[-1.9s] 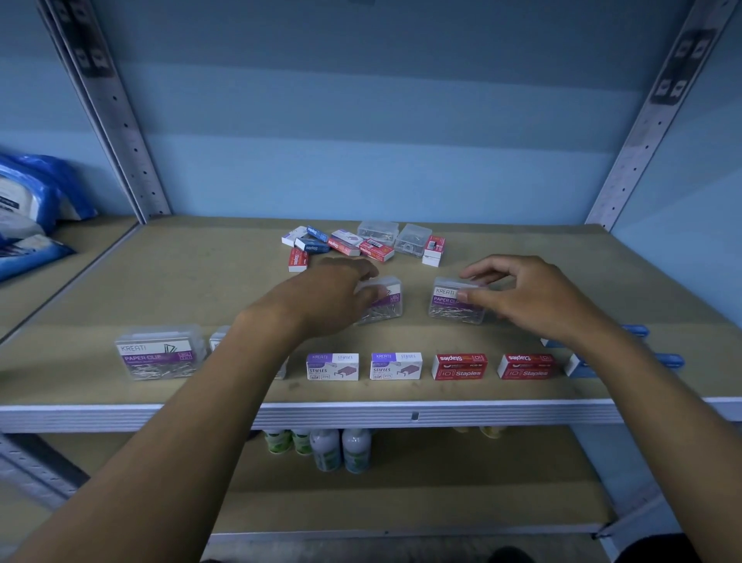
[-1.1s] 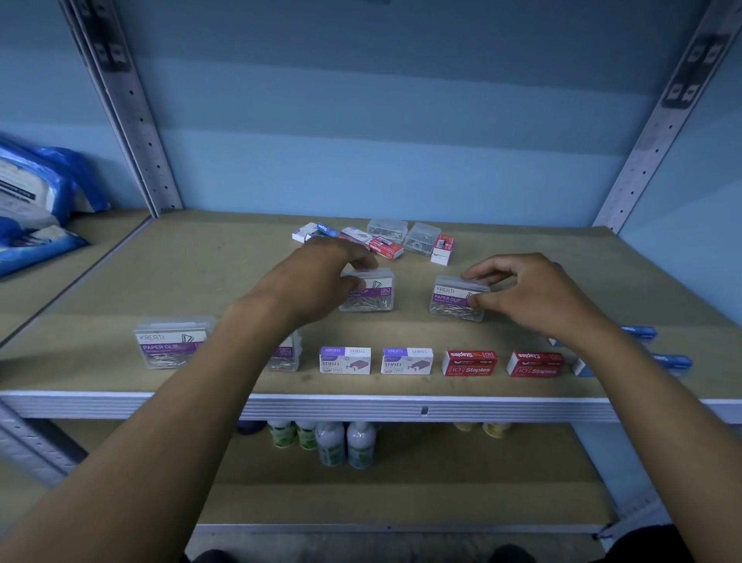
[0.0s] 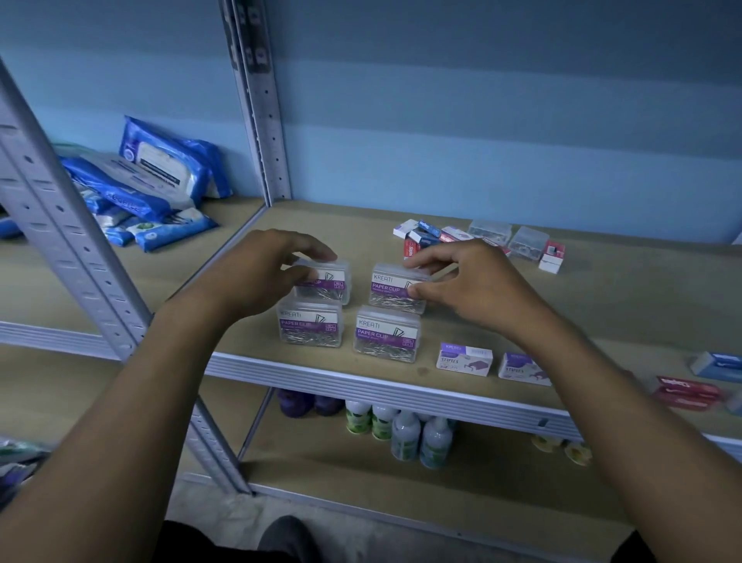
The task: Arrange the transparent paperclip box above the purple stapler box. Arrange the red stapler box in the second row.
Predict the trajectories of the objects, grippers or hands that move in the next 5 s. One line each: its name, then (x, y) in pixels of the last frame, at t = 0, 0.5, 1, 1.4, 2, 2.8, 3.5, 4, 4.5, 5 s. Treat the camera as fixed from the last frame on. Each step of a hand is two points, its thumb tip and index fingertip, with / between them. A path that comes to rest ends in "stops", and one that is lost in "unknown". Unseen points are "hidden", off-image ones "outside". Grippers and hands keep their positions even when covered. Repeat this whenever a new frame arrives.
red staple box: (491, 250) (491, 250) (491, 250) (491, 250) (491, 250) (499, 256) (518, 258) (507, 301) (501, 317) (504, 315)
red staple box: (552, 257) (552, 257) (552, 257) (552, 257) (555, 257) (553, 268) (559, 266) (567, 304) (567, 319) (567, 320)
left hand: (312, 271)/(336, 255) (313, 278)/(338, 262) (351, 259)/(361, 241) (402, 255)/(403, 236) (480, 256)/(476, 224) (494, 260)/(499, 248) (519, 258)/(516, 251) (496, 278)/(502, 288) (492, 291)/(500, 301) (503, 303)/(510, 288)
right hand: (409, 291)/(406, 266) (400, 300)/(396, 276) (433, 279)/(426, 268) (490, 291)/(480, 281) (547, 272)/(545, 242) (563, 275)/(537, 264) (557, 276)/(552, 264) (570, 323)/(551, 267) (579, 338)/(544, 285) (573, 307)/(569, 296)

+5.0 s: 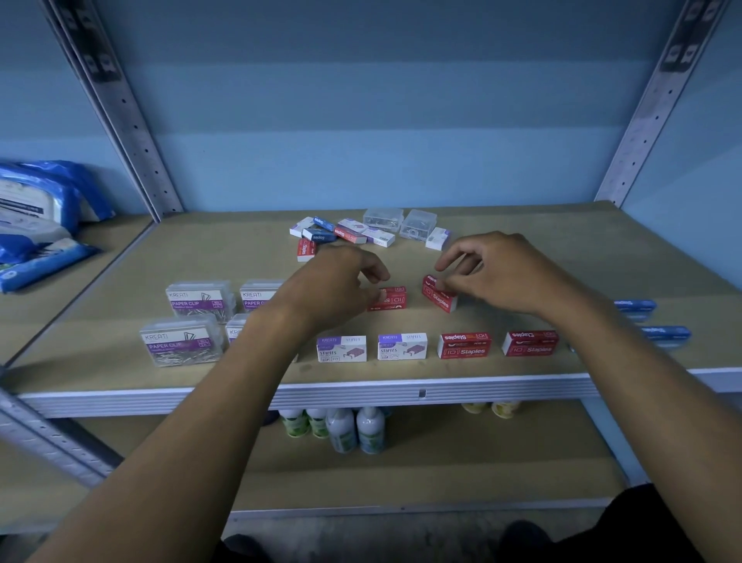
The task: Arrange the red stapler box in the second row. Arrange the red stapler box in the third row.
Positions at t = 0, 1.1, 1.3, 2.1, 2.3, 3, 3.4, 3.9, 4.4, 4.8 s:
red staple box: (387, 298) (387, 294) (381, 299) (437, 298) (454, 304) (457, 315) stops
red staple box: (439, 294) (439, 296) (439, 297) (490, 298) (510, 304) (512, 316) stops
left hand: (380, 288)/(388, 272) (384, 292)/(384, 277) (375, 299)/(378, 290) (436, 290)/(440, 285) (459, 299)/(458, 292) (462, 308)/(468, 304) (466, 308)/(467, 287) (391, 265)/(383, 235) (318, 252)/(298, 233) (326, 259)/(291, 244)
right hand: (441, 282)/(438, 272) (450, 297)/(436, 286) (451, 296)/(436, 286) (499, 293)/(492, 286) (518, 297)/(513, 292) (524, 307)/(517, 303) (519, 293)/(513, 287) (452, 277)/(441, 249) (348, 249)/(342, 219) (344, 244)/(344, 227)

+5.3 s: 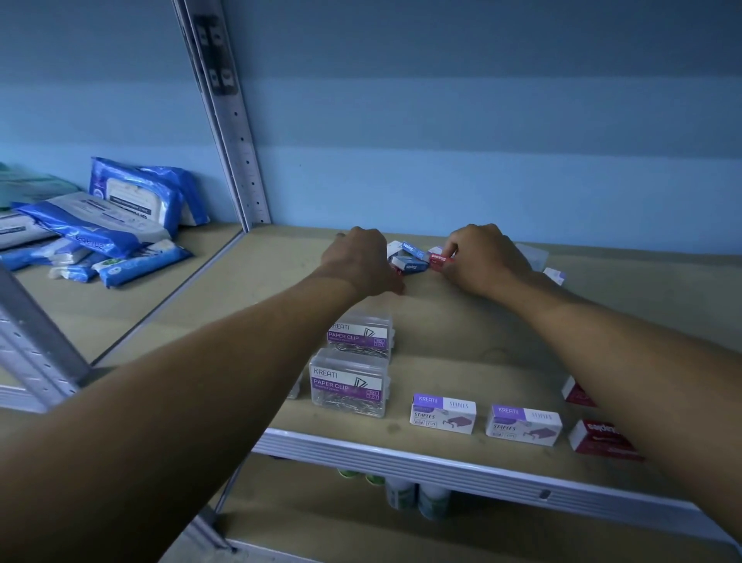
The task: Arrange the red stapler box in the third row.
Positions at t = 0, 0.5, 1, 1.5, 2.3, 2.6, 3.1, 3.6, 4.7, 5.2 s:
red staple box: (397, 274) (395, 271) (480, 306) (482, 335) (464, 339) (487, 352) (486, 350) (538, 339) (572, 354) (567, 356)
red staple box: (438, 260) (475, 285) (530, 333) (546, 352) (550, 354) (550, 356) (554, 355) (615, 348) (654, 365) (655, 366)
left hand: (407, 286)/(376, 267) (392, 281)/(380, 266) (476, 314)/(482, 284) (482, 325)/(494, 304) (478, 328)/(505, 311) (482, 343)/(505, 325) (485, 342)/(494, 337) (543, 332)/(552, 326) (584, 347)/(592, 340) (526, 309)/(530, 293)
right hand: (444, 266)/(448, 271) (484, 280)/(472, 283) (540, 331)/(529, 321) (565, 348)/(542, 339) (570, 352)/(546, 342) (566, 350)/(544, 340) (573, 348)/(552, 343) (635, 338)/(612, 329) (669, 355)/(650, 346) (643, 314)/(618, 307)

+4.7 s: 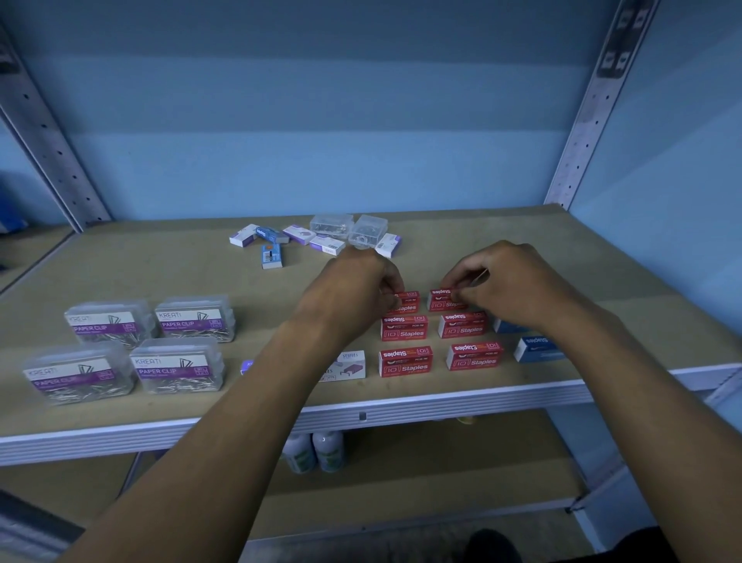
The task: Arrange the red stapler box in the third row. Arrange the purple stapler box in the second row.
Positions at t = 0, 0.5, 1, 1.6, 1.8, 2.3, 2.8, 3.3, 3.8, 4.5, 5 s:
purple and white staple box: (327, 245) (328, 245) (329, 245) (329, 255) (331, 262) (327, 269) (296, 304) (284, 309) (285, 310) (282, 319) (279, 329)
purple and white staple box: (388, 245) (388, 245) (386, 247) (391, 258) (391, 262) (382, 255) (343, 304) (336, 319) (336, 318) (342, 315) (338, 322)
left hand: (394, 294)/(401, 288) (354, 271)/(360, 257) (322, 277)/(331, 234) (326, 281)/(334, 245) (321, 280)/(329, 256) (318, 271)/(322, 270) (292, 297)/(300, 292) (274, 287)/(284, 272) (290, 302)/(283, 284) (267, 306)/(276, 307) (268, 316)/(274, 319)
right hand: (454, 289)/(441, 285) (436, 261)/(421, 258) (413, 255)/(378, 240) (395, 265)/(383, 252) (395, 271)/(389, 256) (384, 266)/(375, 248) (348, 304)/(330, 302) (349, 276)/(326, 273) (299, 310)/(326, 270) (336, 308)/(335, 298) (329, 317)/(330, 305)

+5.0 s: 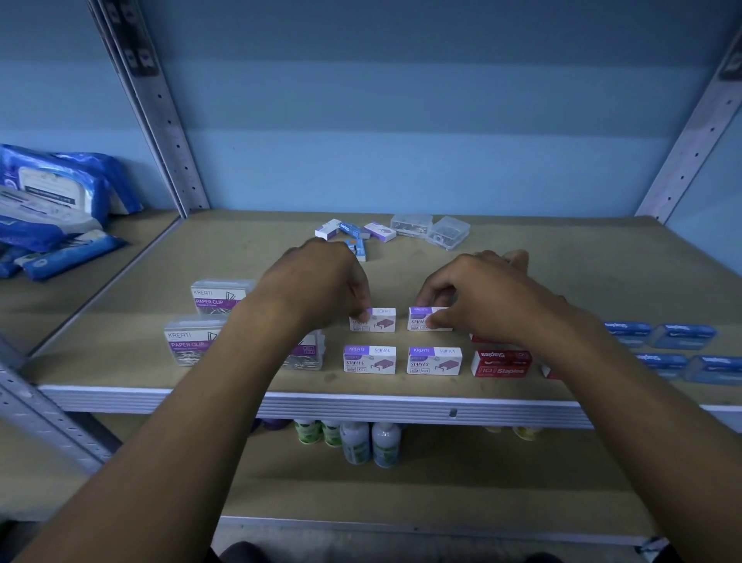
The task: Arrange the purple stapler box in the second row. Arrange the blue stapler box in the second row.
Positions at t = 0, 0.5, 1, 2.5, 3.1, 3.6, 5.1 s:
blue staple box: (352, 230) (352, 230) (352, 230) (352, 230) (364, 234) (370, 253) (367, 291)
blue staple box: (358, 250) (358, 250) hidden (375, 260) (389, 253) (420, 267) (420, 290)
left hand: (364, 306)/(369, 309) (366, 312)/(368, 308) (374, 286)/(375, 260) (341, 247)/(363, 221) (355, 231)/(362, 226) (356, 231)/(371, 235) (366, 295)/(370, 279)
right hand: (421, 312)/(421, 301) (421, 316)/(421, 304) (429, 278)/(425, 260) (372, 272)/(388, 260) (393, 259)/(391, 252) (430, 259)/(421, 263) (430, 287)/(419, 281)

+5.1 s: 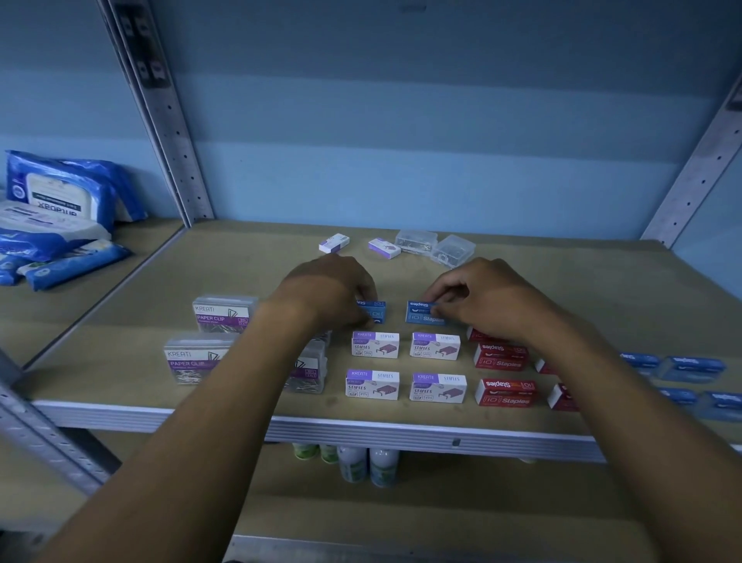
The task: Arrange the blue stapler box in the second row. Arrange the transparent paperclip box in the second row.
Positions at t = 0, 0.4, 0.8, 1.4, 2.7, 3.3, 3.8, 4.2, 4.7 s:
blue staple box: (371, 311) (384, 292) (377, 301) (369, 308) (593, 312) (591, 335) (592, 337) (592, 337) hidden
blue staple box: (424, 312) (426, 313) (427, 314) (427, 312) (688, 321) (672, 341) (666, 342) hidden hidden
left hand: (370, 315)/(374, 298) (385, 302)/(384, 288) (368, 301)/(366, 291) (370, 309)/(369, 297) (624, 315)/(614, 304) (623, 339)/(612, 318) (480, 284)/(471, 249) (417, 264)/(417, 222) (418, 259)/(425, 231)
right hand: (434, 309)/(424, 303) (437, 306)/(424, 302) (439, 306)/(425, 302) (431, 310)/(421, 303) (685, 322)/(670, 306) (668, 339)/(652, 327) (604, 299)/(587, 270) (506, 262)/(463, 227) (464, 259)/(438, 237)

